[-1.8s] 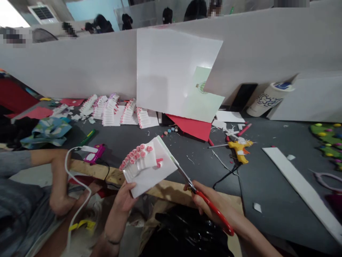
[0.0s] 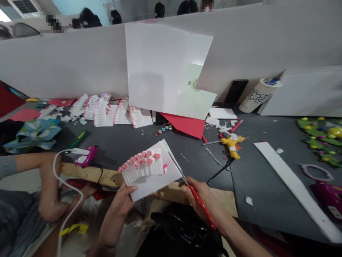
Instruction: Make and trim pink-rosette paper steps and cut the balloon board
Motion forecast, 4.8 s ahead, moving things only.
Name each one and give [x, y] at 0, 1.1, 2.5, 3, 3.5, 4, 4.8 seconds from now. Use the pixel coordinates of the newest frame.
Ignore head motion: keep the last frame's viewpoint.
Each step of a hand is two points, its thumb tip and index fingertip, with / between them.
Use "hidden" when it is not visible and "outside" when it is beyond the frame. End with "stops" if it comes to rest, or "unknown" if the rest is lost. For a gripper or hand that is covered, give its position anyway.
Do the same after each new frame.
red and yellow handled scissors: [190, 188] [204, 180] [197, 180] [189, 180] [192, 168] [192, 158] [174, 162]
white paper steps with pink rosettes: [150, 170] [156, 171] [157, 174] [156, 176] [149, 168] [138, 157] [146, 154]
left hand: [138, 185]/[137, 168] [144, 188]/[145, 172] [143, 190]/[143, 174] [143, 193]/[145, 177] [139, 186]/[139, 171] [134, 176]/[136, 167] [147, 170]/[139, 159]
right hand: [179, 185]/[181, 192] [183, 180]/[184, 183] [185, 179]/[182, 175] [180, 176]/[178, 167] [187, 166]/[188, 155] [197, 161]/[194, 150] [156, 156]/[161, 157]

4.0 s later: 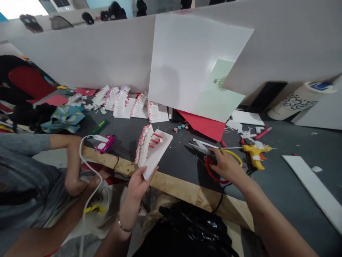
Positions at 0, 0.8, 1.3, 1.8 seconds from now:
red and yellow handled scissors: [211, 158] [202, 160] stops
white paper steps with pink rosettes: [152, 150] [162, 148] [174, 152] [181, 165]
white and green card with partial balloon print: hidden hidden [166, 134] [170, 148]
left hand: [148, 167]/[149, 159] [162, 163]/[154, 151] [144, 157]/[158, 152] [163, 162]/[177, 165]
right hand: [212, 163]/[210, 151] [172, 152]/[175, 153] [184, 154]/[186, 156] [190, 164]/[190, 164]

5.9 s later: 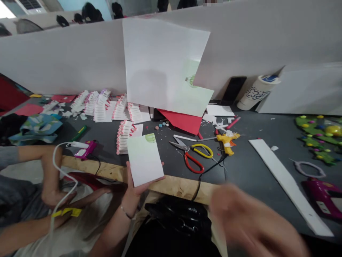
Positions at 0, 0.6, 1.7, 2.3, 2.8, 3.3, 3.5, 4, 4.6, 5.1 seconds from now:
red and yellow handled scissors: [192, 153] [193, 149] [250, 160] stops
large white and green balloon board: [165, 66] [165, 66] [165, 66] [165, 66] [165, 66] [165, 66] [165, 66] [155, 69] [185, 3] [210, 54]
white and green card with partial balloon print: [145, 159] [144, 160] [154, 163] [176, 160] [176, 158] [177, 159] [176, 159] [179, 161] [175, 153] [167, 152]
left hand: [127, 163]/[148, 154] [127, 163]/[148, 154] [151, 166]/[154, 159] [168, 154]/[167, 147] [168, 156]/[167, 146] [168, 156]/[167, 147] [168, 156]/[167, 147] [169, 158]/[168, 148] [166, 152]/[162, 142] [160, 147]/[157, 142]
right hand: [207, 186]/[196, 180] [199, 154]/[199, 152] [185, 165]/[181, 155] [210, 131]/[209, 134] [195, 103]/[198, 101] [215, 113]/[212, 107] [215, 113]/[211, 107] [197, 97]/[199, 98] [232, 106]/[237, 101] [198, 144]/[203, 138]

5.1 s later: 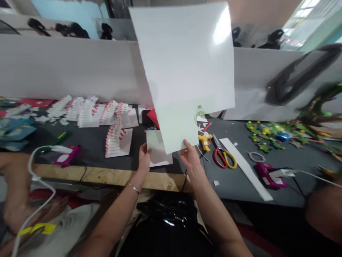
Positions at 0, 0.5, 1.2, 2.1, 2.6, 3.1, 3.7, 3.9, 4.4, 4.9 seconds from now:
large white and green balloon board: [186, 75] [172, 89] [199, 69] [131, 55] [124, 73] [127, 76] [142, 98] [151, 97] [177, 90] [175, 98]
white and green card with partial balloon print: [157, 151] [162, 158] stops
small pale green rectangular card piece: hidden hidden hidden hidden hidden [199, 120] [188, 136] [181, 144] [167, 154] [164, 160]
left hand: [150, 148]/[147, 144] [151, 148]/[150, 143] [153, 148]/[150, 139] [150, 120]/[146, 114] [144, 128]/[138, 122] [146, 129]/[137, 125] [150, 132]/[144, 128] [151, 134]/[146, 129] [161, 131]/[159, 128] [158, 129]/[159, 129]

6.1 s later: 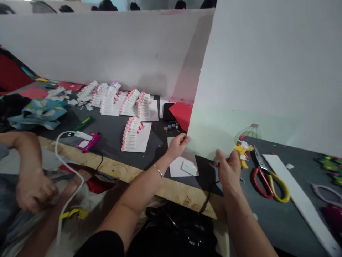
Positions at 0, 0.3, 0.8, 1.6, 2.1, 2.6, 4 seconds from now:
large white and green balloon board: [265, 82] [267, 88] [275, 84] [295, 79] [286, 84] [296, 83] [290, 85]
small white folded paper strip: hidden hidden hidden hidden hidden [163, 86] [196, 144]
left hand: [193, 138]/[186, 144] [194, 142]/[189, 147] [197, 148]/[187, 150] [180, 112]/[181, 111] unknown
right hand: [219, 150]/[221, 149] [222, 150]/[225, 150] [226, 150]/[228, 149] [233, 149]/[235, 149] [226, 152]/[226, 155] [233, 150]/[233, 154] [225, 146]/[226, 144]

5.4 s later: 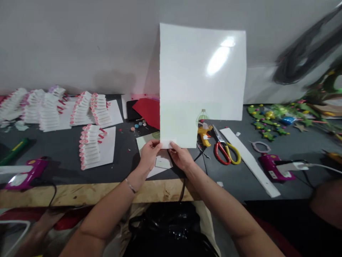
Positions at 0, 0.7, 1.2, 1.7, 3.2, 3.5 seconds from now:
red and yellow handled scissors: [224, 148] [224, 148] [224, 148] [224, 148] [198, 163] [193, 162]
large white and green balloon board: [199, 80] [203, 60] [210, 60] [195, 45] [173, 43] [168, 35]
small white folded paper strip: [166, 144] [166, 145] [166, 144] [155, 138] [153, 133] [155, 132]
left hand: [164, 144]/[160, 144] [163, 143]/[164, 142] [165, 144]/[166, 143] [154, 138]/[155, 138] [151, 134]/[151, 133] [154, 133]/[154, 131]
right hand: [169, 143]/[172, 141] [170, 144]/[171, 141] [169, 143]/[171, 141] [170, 151]/[169, 147] [191, 167]/[192, 155] [185, 164]/[184, 153]

